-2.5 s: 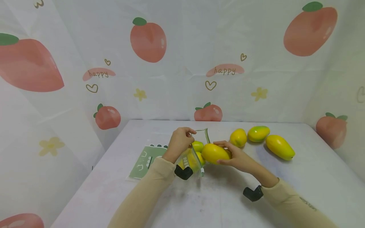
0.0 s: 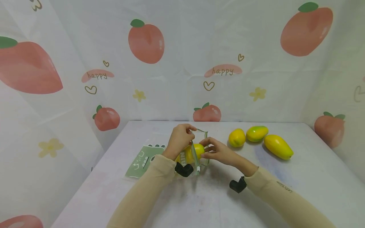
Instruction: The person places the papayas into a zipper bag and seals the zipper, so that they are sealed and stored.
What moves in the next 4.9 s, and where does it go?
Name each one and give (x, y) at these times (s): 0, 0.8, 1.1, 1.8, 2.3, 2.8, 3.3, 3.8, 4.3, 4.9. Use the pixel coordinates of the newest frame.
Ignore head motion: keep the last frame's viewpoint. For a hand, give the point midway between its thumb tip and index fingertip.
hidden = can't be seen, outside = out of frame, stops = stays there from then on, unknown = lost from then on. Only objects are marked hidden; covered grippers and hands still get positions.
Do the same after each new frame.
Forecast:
yellow papaya: (194, 153) (190, 154) (187, 155) stops
right hand: (200, 151) (194, 153) (193, 157) (199, 148) (215, 132) (235, 123) (239, 129) (235, 133) (230, 133) (229, 134)

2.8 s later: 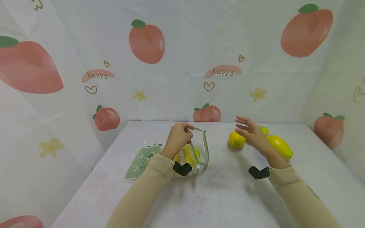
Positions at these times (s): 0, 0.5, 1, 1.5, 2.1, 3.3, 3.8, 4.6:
yellow papaya: (237, 139) (237, 139) (236, 139) (232, 138) (232, 138) (226, 134) (226, 129) (219, 133)
right hand: (235, 123) (239, 130) (236, 133) (230, 134) (229, 134) (224, 131) (225, 125) (217, 132)

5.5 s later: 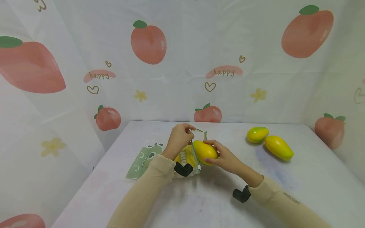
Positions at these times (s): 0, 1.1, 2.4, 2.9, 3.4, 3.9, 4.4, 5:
yellow papaya: (205, 153) (197, 150) (188, 150) (189, 150) (188, 151) (186, 151) stops
right hand: (202, 151) (198, 148) (195, 145) (197, 147) (197, 147) (194, 150) (194, 153) (204, 147)

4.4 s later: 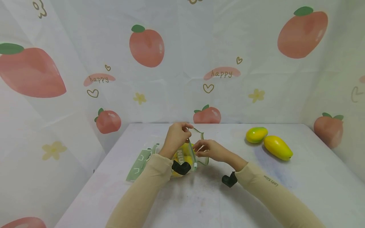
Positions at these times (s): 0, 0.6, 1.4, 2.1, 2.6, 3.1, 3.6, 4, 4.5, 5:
yellow papaya: (278, 148) (278, 148) (278, 148) (278, 148) (278, 148) (276, 147) (277, 148) (277, 145) (271, 135) (250, 130)
right hand: (193, 154) (202, 147) (244, 129) (274, 125) (276, 134) (275, 141) (277, 142) (278, 139) (271, 129) (251, 126)

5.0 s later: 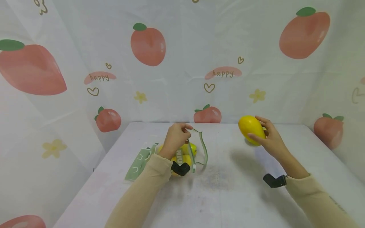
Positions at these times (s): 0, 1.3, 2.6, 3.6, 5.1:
yellow papaya: (252, 130) (199, 153) (189, 151) (186, 151) (193, 153)
right hand: (253, 126) (198, 151) (197, 149) (195, 150) (198, 150)

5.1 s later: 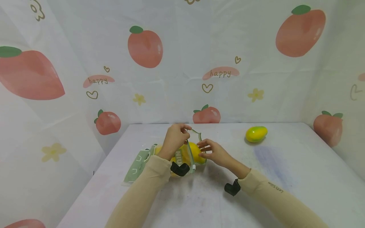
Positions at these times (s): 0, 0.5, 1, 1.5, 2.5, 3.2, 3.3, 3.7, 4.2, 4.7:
yellow papaya: (192, 153) (188, 154) (185, 154) stops
right hand: (197, 150) (193, 153) (194, 151) (207, 142) (245, 124) (259, 124) (261, 125) (259, 128) (252, 129) (249, 132)

